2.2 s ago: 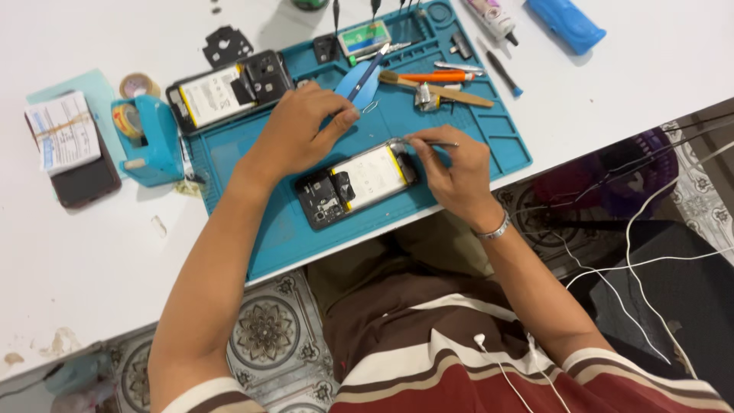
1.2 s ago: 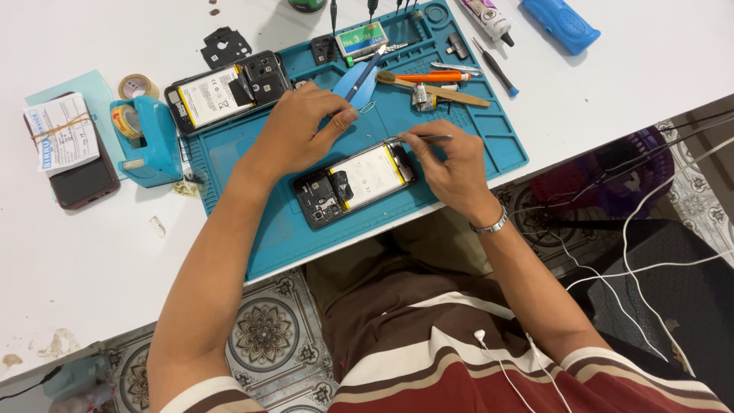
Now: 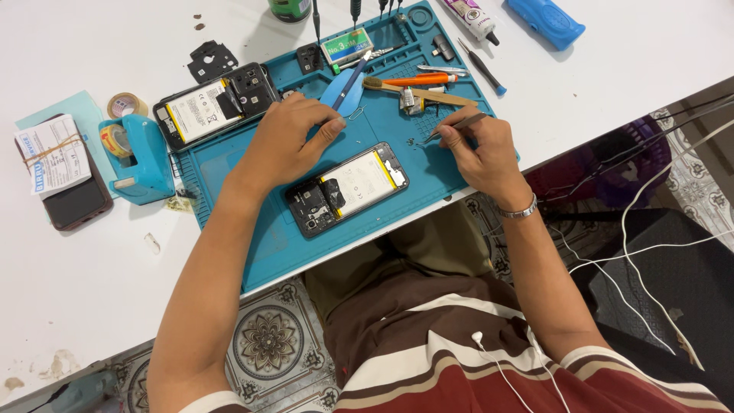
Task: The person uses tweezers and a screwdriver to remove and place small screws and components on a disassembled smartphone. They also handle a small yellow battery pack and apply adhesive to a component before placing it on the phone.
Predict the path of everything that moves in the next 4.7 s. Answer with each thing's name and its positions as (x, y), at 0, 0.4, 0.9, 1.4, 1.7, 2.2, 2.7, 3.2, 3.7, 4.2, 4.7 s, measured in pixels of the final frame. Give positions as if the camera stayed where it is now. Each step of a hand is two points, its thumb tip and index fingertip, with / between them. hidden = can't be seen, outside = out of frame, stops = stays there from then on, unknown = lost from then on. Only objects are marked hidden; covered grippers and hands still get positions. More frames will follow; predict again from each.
metal tweezers: (452, 127) (453, 127) (455, 125) (482, 112) (449, 133) (297, 148) (294, 149) (302, 150) (304, 152) (297, 152) (287, 152)
black precision screwdriver: hidden hidden hidden hidden hidden (280, 146) (272, 149) (276, 148) (280, 147) (273, 145) (264, 144)
left hand: (342, 126)/(336, 129) (342, 125)/(337, 130) (343, 121)/(337, 126) (359, 112)/(352, 116) (351, 111)/(345, 117) (295, 89)/(303, 102) (297, 103)/(297, 101) (300, 100)/(299, 102) (302, 99)/(301, 104) (294, 97)/(294, 102) (284, 95)/(285, 100)
right hand: (443, 127)/(443, 128) (441, 127)/(443, 129) (446, 124)/(446, 126) (470, 113)/(469, 116) (434, 135)/(431, 140) (283, 152)/(288, 160) (280, 154)/(286, 158) (287, 152)/(294, 157) (289, 155)/(295, 161) (281, 155)/(289, 160) (272, 155)/(278, 160)

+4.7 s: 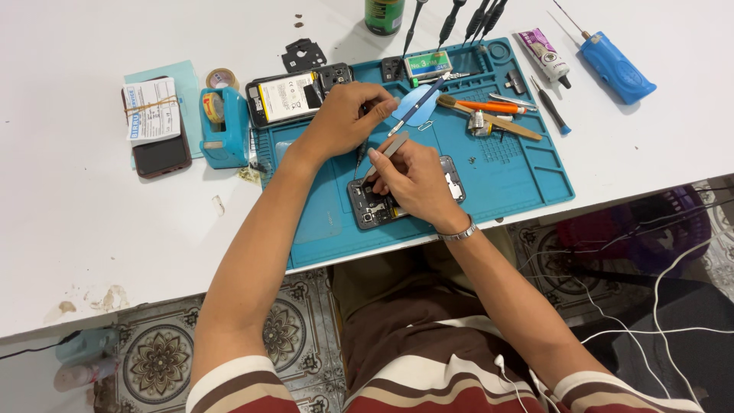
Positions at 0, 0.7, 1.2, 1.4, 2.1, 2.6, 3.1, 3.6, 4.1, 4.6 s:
metal tweezers: (385, 155) (446, 151) (534, 141) (526, 147) (505, 198) (494, 196) (493, 196) (492, 197) (494, 197) (387, 248)
black precision screwdriver: (364, 145) (359, 141) (355, 142) (353, 145) (351, 144) (351, 147) (352, 148) (353, 149) (354, 149) (350, 160)
left hand: (398, 105)/(391, 110) (392, 105)/(387, 107) (387, 105)/(384, 108) (386, 106)/(382, 109) (383, 105)/(381, 107) (381, 112)/(378, 113) (381, 113)/(378, 115) (382, 113)/(379, 114) (383, 114)/(380, 115) (378, 122)/(376, 123)
right hand: (373, 155)/(374, 161) (430, 157)/(429, 157) (530, 133)/(522, 139) (519, 139)/(515, 139) (495, 183)/(499, 186) (484, 184)/(487, 183) (481, 185)/(486, 186) (481, 186)/(486, 185) (484, 186)/(486, 186) (373, 246)/(375, 236)

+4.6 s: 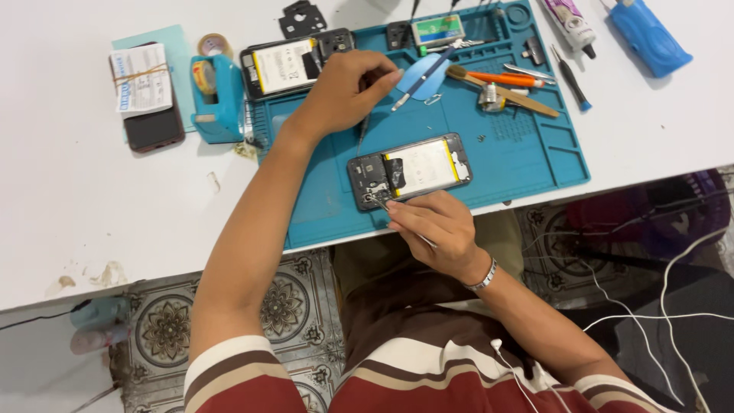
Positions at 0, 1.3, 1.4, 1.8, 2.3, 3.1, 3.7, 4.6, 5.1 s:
metal tweezers: (406, 223) (398, 221) (399, 221) (521, 150) (513, 150) (511, 154) (516, 151) (512, 151) (529, 148)
right hand: (390, 220)/(393, 210) (383, 222)/(382, 210) (382, 225)/(384, 211) (513, 142)/(515, 139) (501, 142)/(505, 142) (502, 148)/(505, 144) (506, 144)/(511, 145) (503, 147)/(505, 144) (514, 140)/(511, 141)

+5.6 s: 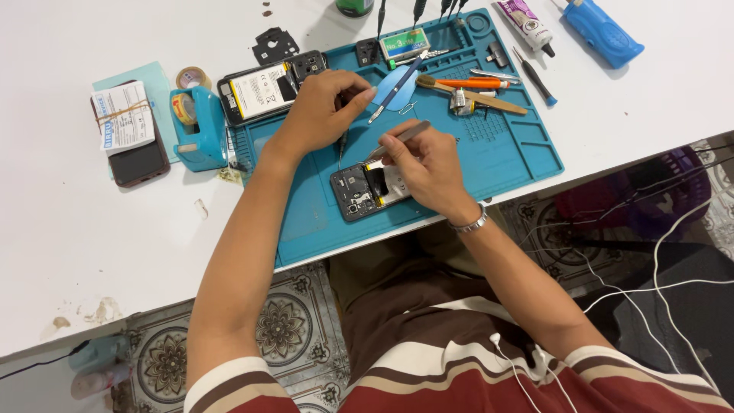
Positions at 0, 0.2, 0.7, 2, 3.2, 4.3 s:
metal tweezers: (397, 141) (395, 149) (395, 148) (394, 145) (492, 127) (483, 133)
right hand: (385, 138)/(384, 142) (384, 147)/(385, 152) (385, 145)/(384, 152) (381, 145)/(383, 148) (490, 120)/(486, 122) (473, 131)/(475, 126)

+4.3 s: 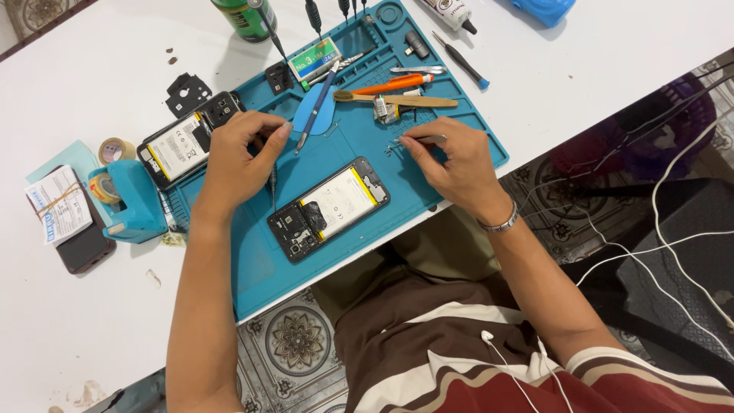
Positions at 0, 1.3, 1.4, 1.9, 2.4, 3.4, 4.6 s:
metal tweezers: (419, 140) (416, 147) (415, 147) (416, 146) (334, 218) (332, 221) (335, 225)
black precision screwdriver: (273, 177) (265, 188) (265, 188) (264, 190) (253, 182) stops
left hand: (287, 130)/(286, 128) (288, 151)/(289, 148) (288, 150)/(289, 147) (287, 152)/(286, 149) (281, 154)/(277, 149) stops
right hand: (407, 141)/(408, 134) (403, 148)/(404, 143) (402, 148)/(403, 143) (406, 144)/(406, 144) (324, 221)/(323, 223) (320, 221)/(321, 225) (324, 227)/(326, 228)

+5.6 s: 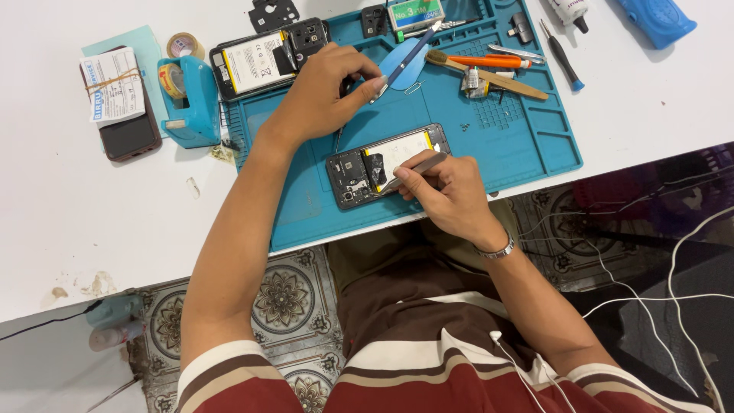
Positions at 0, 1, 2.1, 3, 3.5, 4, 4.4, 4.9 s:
metal tweezers: (413, 172) (413, 174) (413, 186) (412, 198) (412, 213) stops
right hand: (400, 173)/(399, 174) (401, 174)/(401, 176) (400, 187)/(399, 185) (396, 199)/(395, 194) (395, 215)/(392, 205) (389, 222)/(391, 210) (392, 222)/(392, 212) (394, 218)/(394, 206)

